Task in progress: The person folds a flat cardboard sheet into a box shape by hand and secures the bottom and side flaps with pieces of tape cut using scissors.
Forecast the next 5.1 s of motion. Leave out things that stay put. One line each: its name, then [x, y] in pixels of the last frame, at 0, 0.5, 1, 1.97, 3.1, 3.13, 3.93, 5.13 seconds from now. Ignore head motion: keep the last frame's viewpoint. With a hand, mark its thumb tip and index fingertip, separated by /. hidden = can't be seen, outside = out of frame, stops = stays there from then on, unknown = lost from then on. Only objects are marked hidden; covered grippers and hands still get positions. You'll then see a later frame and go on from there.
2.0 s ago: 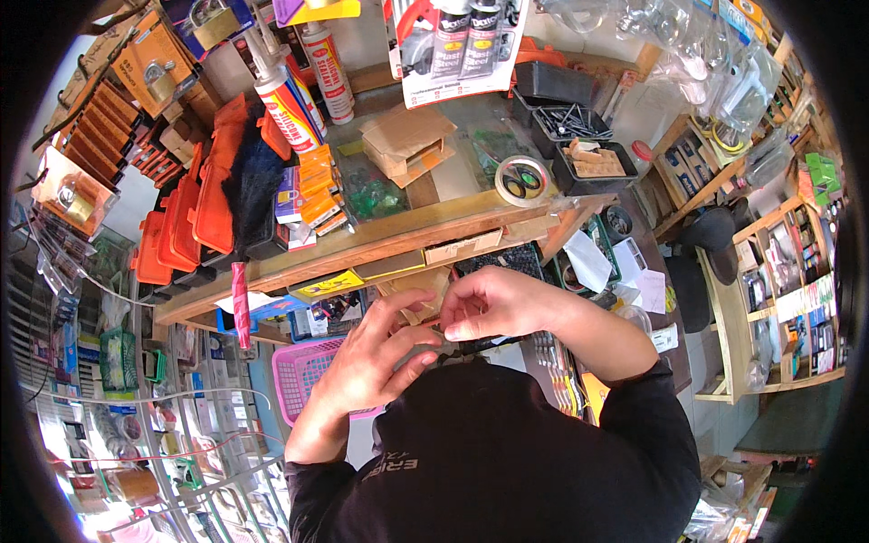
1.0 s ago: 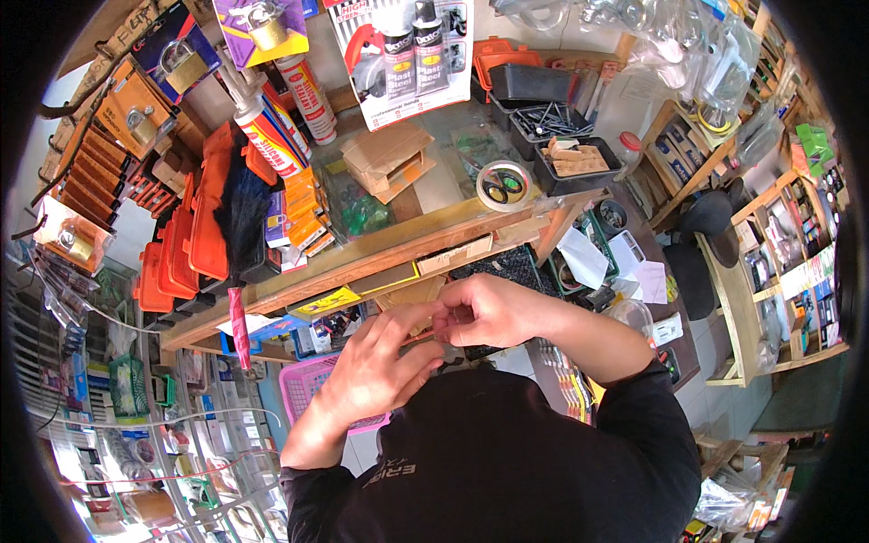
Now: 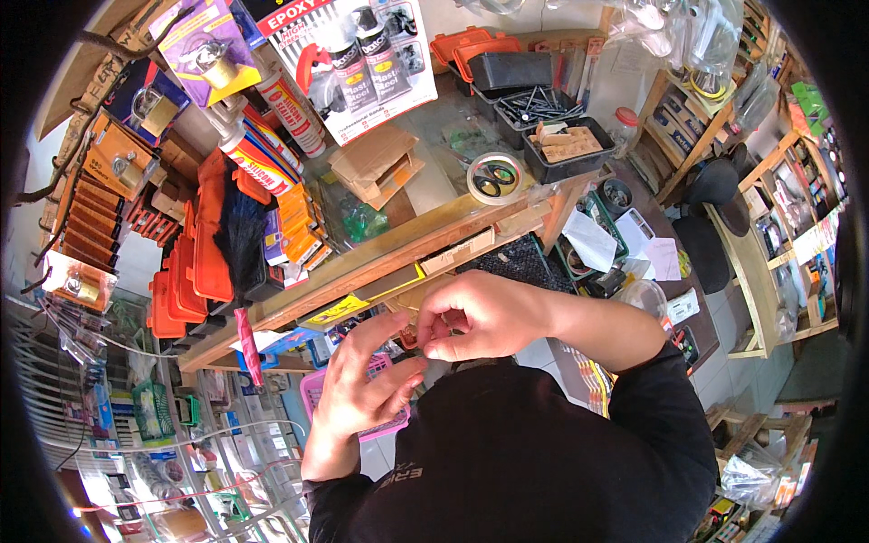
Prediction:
small brown cardboard box: [376, 166] [376, 166] [376, 166] [376, 166] [410, 196] [408, 198] [408, 195] [416, 186]
short strip of clear tape: [420, 348] [435, 359] [436, 353] [464, 282] [529, 225] [524, 224] [481, 188] [437, 167]
left hand: [419, 376]/[420, 361] [426, 382]/[436, 377] [425, 380]/[438, 378] [412, 390]/[404, 384] [390, 201]/[390, 187] [388, 203]/[388, 187] [400, 205]/[406, 171] [421, 210]/[418, 174]
right hand: [435, 358]/[429, 345] [459, 380]/[429, 364] [456, 374]/[434, 363] [477, 287]/[466, 278] [538, 230]/[527, 220] [534, 228]/[523, 219] [492, 190]/[481, 185] [446, 172]/[436, 163]

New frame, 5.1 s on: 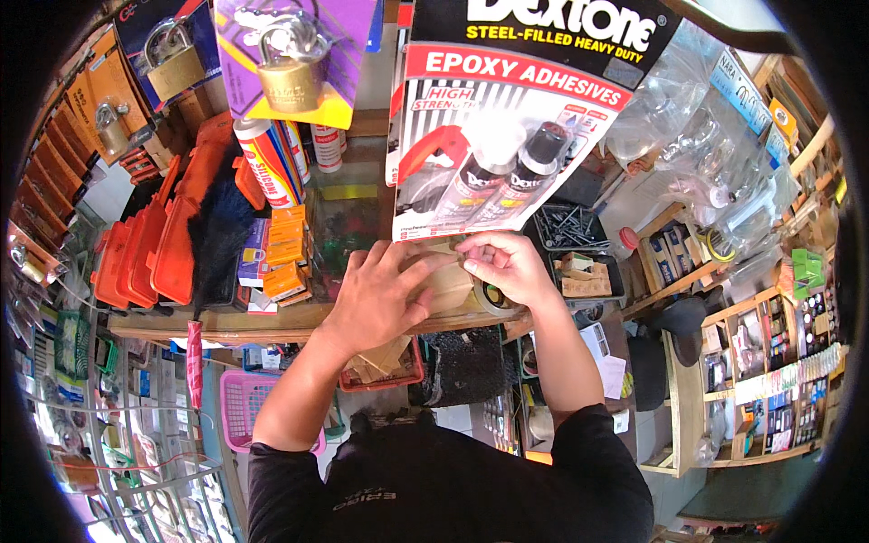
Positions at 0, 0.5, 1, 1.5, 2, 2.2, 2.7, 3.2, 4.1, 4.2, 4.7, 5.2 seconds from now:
small brown cardboard box: [437, 281] [440, 289] [455, 307] [453, 316] [451, 315] [452, 314] [455, 313] [458, 313] [445, 318] [445, 319] [448, 320] [456, 322]
short strip of clear tape: [459, 257] [461, 260] [466, 276] [465, 280] [465, 281] [465, 281] [469, 283] [475, 285] [478, 292] stops
left hand: [426, 298]/[440, 262] [426, 298]/[449, 276] [429, 312]/[460, 278] [429, 314]/[471, 286] [427, 313]/[473, 285] [427, 312]/[472, 287] [429, 316]/[467, 294] [429, 320]/[455, 300] [430, 318]/[464, 295] [429, 318]/[464, 295] [432, 318]/[464, 296] [440, 329]/[460, 297]
right hand: [466, 266]/[459, 252] [472, 273]/[461, 257] [474, 288]/[465, 271] [472, 291]/[463, 275] [471, 291]/[462, 275] [471, 292]/[463, 277] [478, 292]/[470, 278] [478, 289]/[470, 280] [481, 282]/[483, 290] stops

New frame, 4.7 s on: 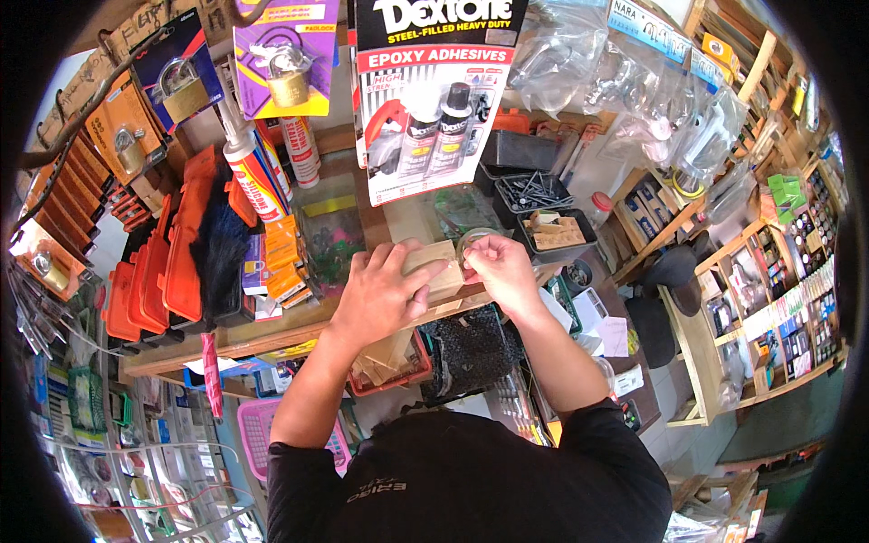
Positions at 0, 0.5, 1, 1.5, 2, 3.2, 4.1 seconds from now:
small brown cardboard box: [429, 270] [428, 273] [427, 274] [426, 277] [423, 280] [428, 284] [430, 291]
short strip of clear tape: [460, 263] [459, 268] [455, 270] [451, 275] [450, 283] hidden hidden
left hand: [421, 290]/[445, 263] [431, 299]/[442, 265] [430, 300]/[438, 266] [427, 302]/[436, 269] [424, 304]/[432, 271] [435, 303]/[426, 281] [431, 313]/[428, 286]
right hand: [465, 251]/[467, 257] [462, 252]/[463, 261] [460, 255]/[459, 266] [451, 261]/[452, 274] [452, 273]/[451, 267] [453, 298]/[448, 276] [446, 318]/[443, 287]

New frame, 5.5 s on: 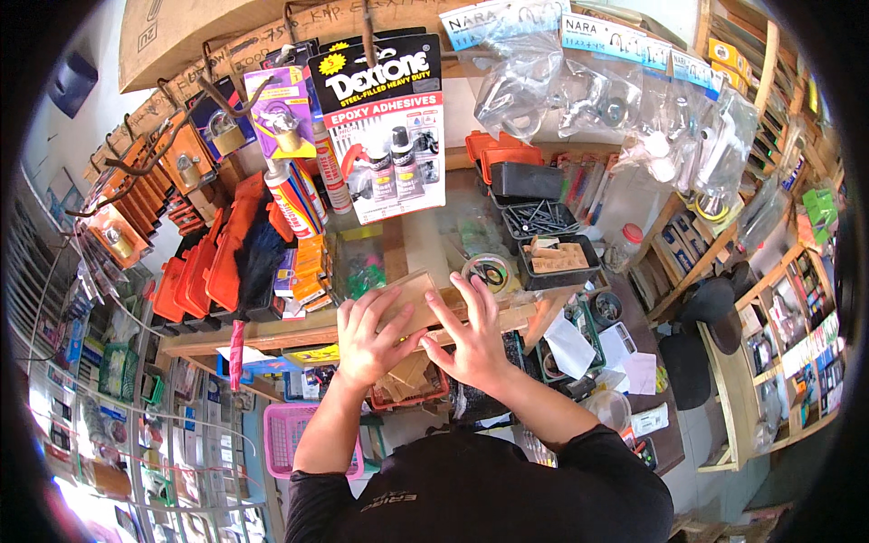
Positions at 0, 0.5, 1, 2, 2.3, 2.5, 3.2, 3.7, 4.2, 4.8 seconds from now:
small brown cardboard box: [410, 303] [409, 313] [413, 324] [370, 305] [377, 295] [383, 285] [389, 297] [384, 295] [386, 294] [379, 263]
left hand: [417, 333]/[410, 308] [415, 343]/[406, 317] [398, 340]/[379, 316] [380, 336]/[363, 306] [391, 330]/[375, 299] [393, 312]/[375, 282] [348, 292]/[371, 282] [346, 299]/[366, 289] [352, 300]/[372, 291] [375, 273]/[358, 254]
right hand: [430, 339]/[431, 296] [442, 353]/[444, 314] [467, 343]/[477, 308] [398, 327]/[388, 295] [407, 324]/[387, 292] [414, 326]/[409, 291] [400, 361]/[438, 304] [392, 351]/[436, 298] [397, 349]/[428, 301] [441, 315]/[457, 287]

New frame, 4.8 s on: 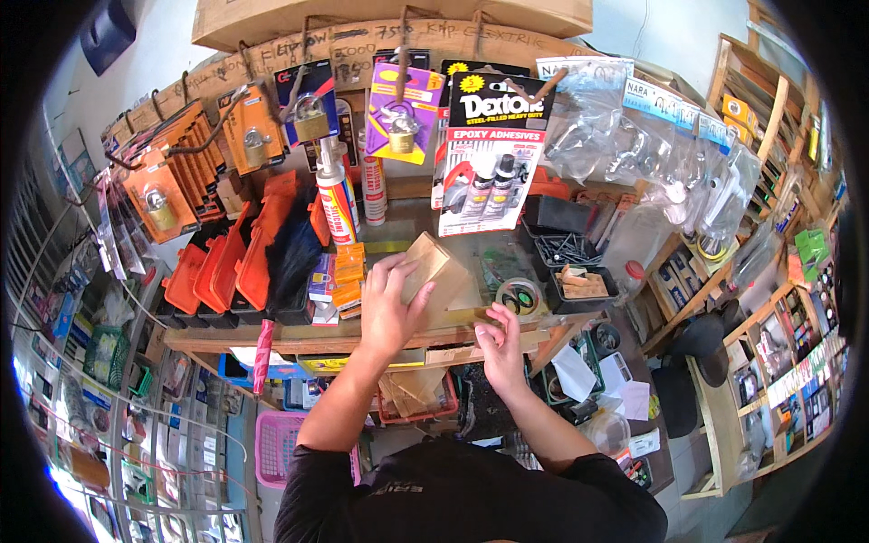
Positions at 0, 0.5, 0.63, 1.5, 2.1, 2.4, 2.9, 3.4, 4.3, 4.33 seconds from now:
small brown cardboard box: [432, 276] [452, 292] [451, 299] [443, 294] [449, 286] [445, 282] [445, 279] [445, 279] [451, 290] [451, 289]
left hand: [426, 284]/[411, 264] [419, 265]/[426, 265] [414, 268]/[431, 272] [430, 282]/[422, 277] [439, 297]/[437, 277] [428, 298]/[439, 271] [435, 295]/[440, 262] [434, 296]/[433, 258] [444, 310]/[411, 259] [446, 309]/[413, 259]
right hand: [479, 330]/[494, 306] [459, 328]/[485, 284] [444, 351]/[471, 289] [460, 299]/[472, 280] [479, 322]/[485, 304] [507, 336]/[512, 322] [517, 339]/[519, 326] [491, 424]/[493, 420] [504, 463]/[508, 465] [505, 462]/[509, 464]

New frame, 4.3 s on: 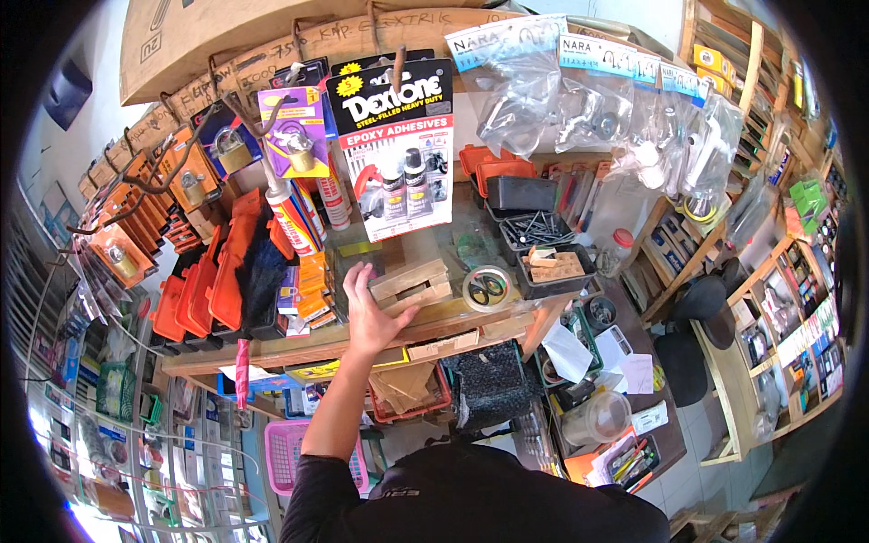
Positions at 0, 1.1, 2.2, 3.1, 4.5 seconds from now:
roll of clear tape: [487, 288] [487, 288] [469, 343] [448, 425] [394, 437]
left hand: [412, 307]/[369, 263] [392, 431]/[359, 419] [362, 474]/[356, 468] [444, 416]/[450, 404] [399, 415]/[399, 412]
right hand: [506, 450]/[512, 451] [503, 386]/[494, 382] [483, 353]/[485, 349] [452, 448]/[457, 445] [400, 462]/[406, 460]

